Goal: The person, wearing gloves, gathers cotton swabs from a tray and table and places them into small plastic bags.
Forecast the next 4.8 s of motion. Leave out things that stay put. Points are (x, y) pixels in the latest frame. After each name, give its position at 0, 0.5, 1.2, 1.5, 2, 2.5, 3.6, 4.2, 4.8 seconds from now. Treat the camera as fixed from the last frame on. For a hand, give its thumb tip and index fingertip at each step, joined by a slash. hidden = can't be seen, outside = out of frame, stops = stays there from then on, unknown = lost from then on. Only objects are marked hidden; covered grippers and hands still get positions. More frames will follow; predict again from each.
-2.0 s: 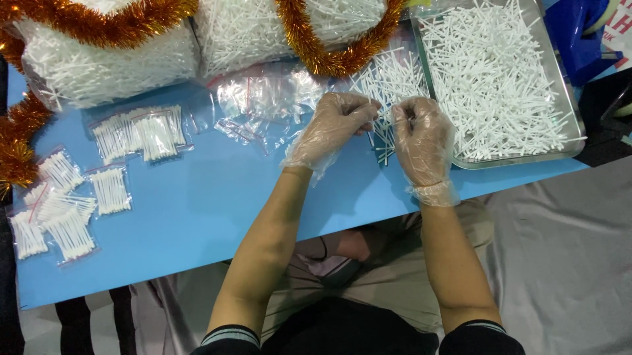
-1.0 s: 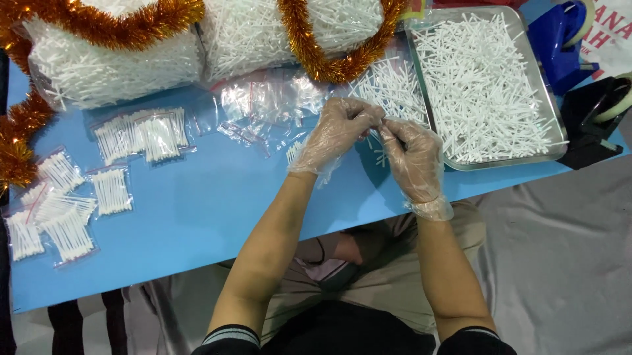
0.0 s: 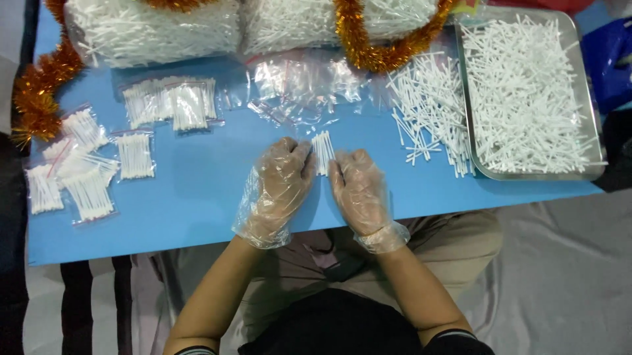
white cotton swab: hidden hidden hidden (410, 84) (396, 96) (409, 91) (332, 153) hidden hidden
left hand: (313, 155)/(308, 150) (356, 132)/(347, 130) (385, 109)/(396, 101) (394, 102)/(390, 81) (394, 88)/(394, 87) (391, 93)/(389, 98) (311, 159)/(307, 161) (387, 121)/(374, 124) (395, 122)/(379, 130)
right hand: (330, 162)/(335, 161) (417, 116)/(433, 107) (424, 88)/(426, 86) (413, 92)/(414, 95) (398, 105)/(397, 107) (411, 91)/(404, 92) (332, 151)/(335, 155) (416, 109)/(437, 116) (439, 115)/(445, 128)

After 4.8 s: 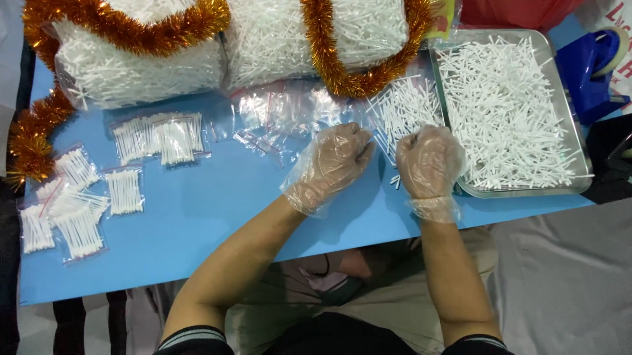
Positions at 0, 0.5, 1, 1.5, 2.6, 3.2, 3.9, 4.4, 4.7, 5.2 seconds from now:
white cotton swab: hidden (397, 158) (391, 152) (385, 156) (316, 176) hidden hidden hidden hidden hidden
white cotton swab: hidden hidden hidden hidden hidden hidden hidden (390, 112) (364, 113) (374, 133)
left hand: (369, 144)/(354, 152) (388, 151)/(387, 147) (384, 151)/(385, 153) (378, 154)/(382, 152) (296, 188)/(294, 178) (369, 143)/(360, 139) (373, 132)/(359, 141) (378, 122)/(374, 126) (366, 107)/(366, 117) (376, 122)/(376, 129)
right hand: (415, 135)/(421, 147) (408, 157)/(402, 164) (401, 155)/(398, 160) (389, 163)/(390, 156) (315, 189)/(319, 188) (400, 121)/(424, 110) (412, 111)/(415, 115) (397, 112)/(398, 112) (374, 127)/(375, 122) (375, 131)/(373, 136)

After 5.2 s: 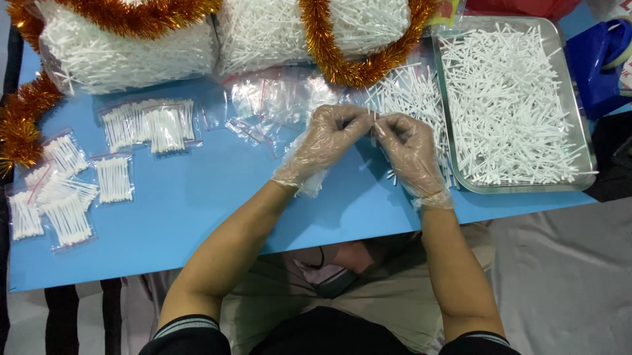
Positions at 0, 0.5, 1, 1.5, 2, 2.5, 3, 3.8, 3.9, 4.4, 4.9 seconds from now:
white cotton swab: (374, 126) (368, 141) (324, 166) hidden hidden hidden hidden hidden hidden hidden hidden
white cotton swab: hidden hidden hidden hidden hidden hidden (393, 150) (400, 156) (399, 151) (410, 141) (393, 144)
left hand: (377, 115)/(376, 123) (360, 115)/(365, 119) (322, 86)/(330, 86) (335, 98)/(338, 96) (340, 104)/(343, 100) (349, 111)/(351, 114) (387, 145)/(391, 146) (388, 134)/(388, 133) (388, 143)/(389, 137) (388, 137)/(397, 139) (387, 143)/(394, 137)
right hand: (375, 124)/(373, 130) (366, 136)/(364, 142) (327, 179)/(326, 160) (386, 174)/(409, 187) (399, 172)/(413, 176) (414, 156)/(413, 160) (387, 151)/(383, 170) (399, 151)/(400, 162) (399, 148)/(400, 158) (419, 141)/(417, 146) (397, 151)/(393, 162)

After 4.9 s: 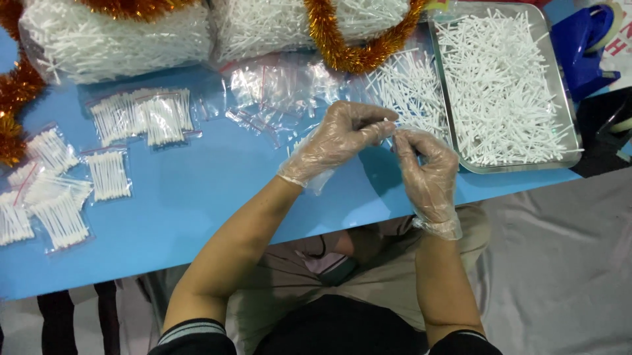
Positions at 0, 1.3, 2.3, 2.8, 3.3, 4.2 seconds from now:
white cotton swab: (393, 128) (326, 153) hidden hidden hidden hidden
small clear zip bag: hidden hidden hidden hidden (266, 95) (280, 86)
left hand: (388, 127)/(394, 121) (286, 168)/(275, 178) (249, 84)/(241, 84) (271, 90)/(272, 79) (267, 96)/(263, 90) (279, 95)/(278, 62)
right hand: (397, 135)/(393, 147) (323, 152)/(328, 152) (329, 91)/(335, 87) (310, 99)/(305, 91) (296, 109)/(298, 95) (312, 82)/(306, 68)

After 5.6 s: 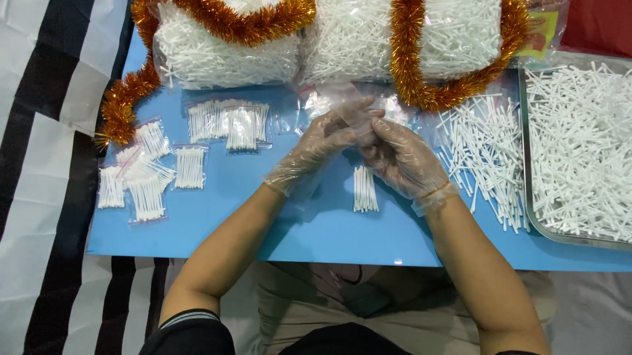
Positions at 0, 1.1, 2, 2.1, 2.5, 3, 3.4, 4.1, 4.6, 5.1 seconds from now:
small clear zip bag: (354, 116) (349, 134) (362, 122) (359, 121) (356, 113) stops
left hand: (363, 137)/(372, 94) (350, 117)/(349, 94) (350, 119)/(357, 121) (343, 113)/(352, 113) (345, 110)/(355, 111) (351, 114)/(361, 116) (354, 118)/(357, 132) (355, 123)/(360, 119) stops
right hand: (379, 121)/(375, 134) (360, 133)/(364, 125) (383, 117)/(385, 112) (382, 119)/(383, 115) (363, 133)/(366, 129) (369, 131)/(367, 131) (371, 128)/(368, 136) (366, 126)/(364, 131) (370, 123)/(368, 134) (373, 122)/(368, 133)

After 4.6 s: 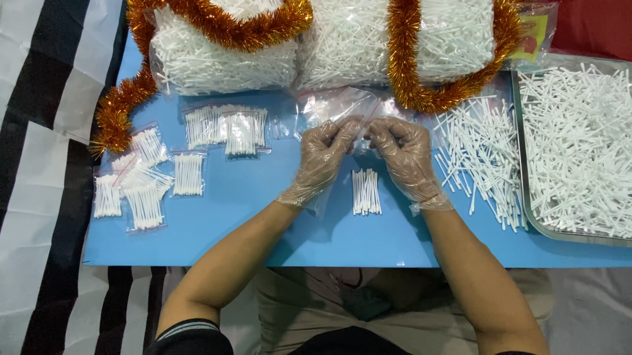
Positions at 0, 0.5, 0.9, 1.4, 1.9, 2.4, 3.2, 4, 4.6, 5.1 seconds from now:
small clear zip bag: (353, 112) (352, 113) (354, 109) (356, 111) (357, 109) (346, 109) (348, 110) (362, 123) (354, 132) (351, 132)
left hand: (355, 126)/(356, 115) (355, 126)/(357, 114) (356, 128)/(363, 118) (353, 125)/(362, 115) (353, 124)/(360, 114) (362, 123)/(370, 115) (366, 126)/(369, 122) (386, 157)/(372, 105) (380, 166)/(372, 102) (369, 145)/(372, 102)
right hand: (369, 123)/(367, 134) (371, 122)/(367, 132) (381, 120)/(378, 129) (376, 123)/(372, 131) (379, 120)/(371, 132) (374, 124)/(373, 127) (376, 123)/(371, 133) (394, 112)/(386, 132) (381, 125)/(377, 137) (378, 130)/(372, 141)

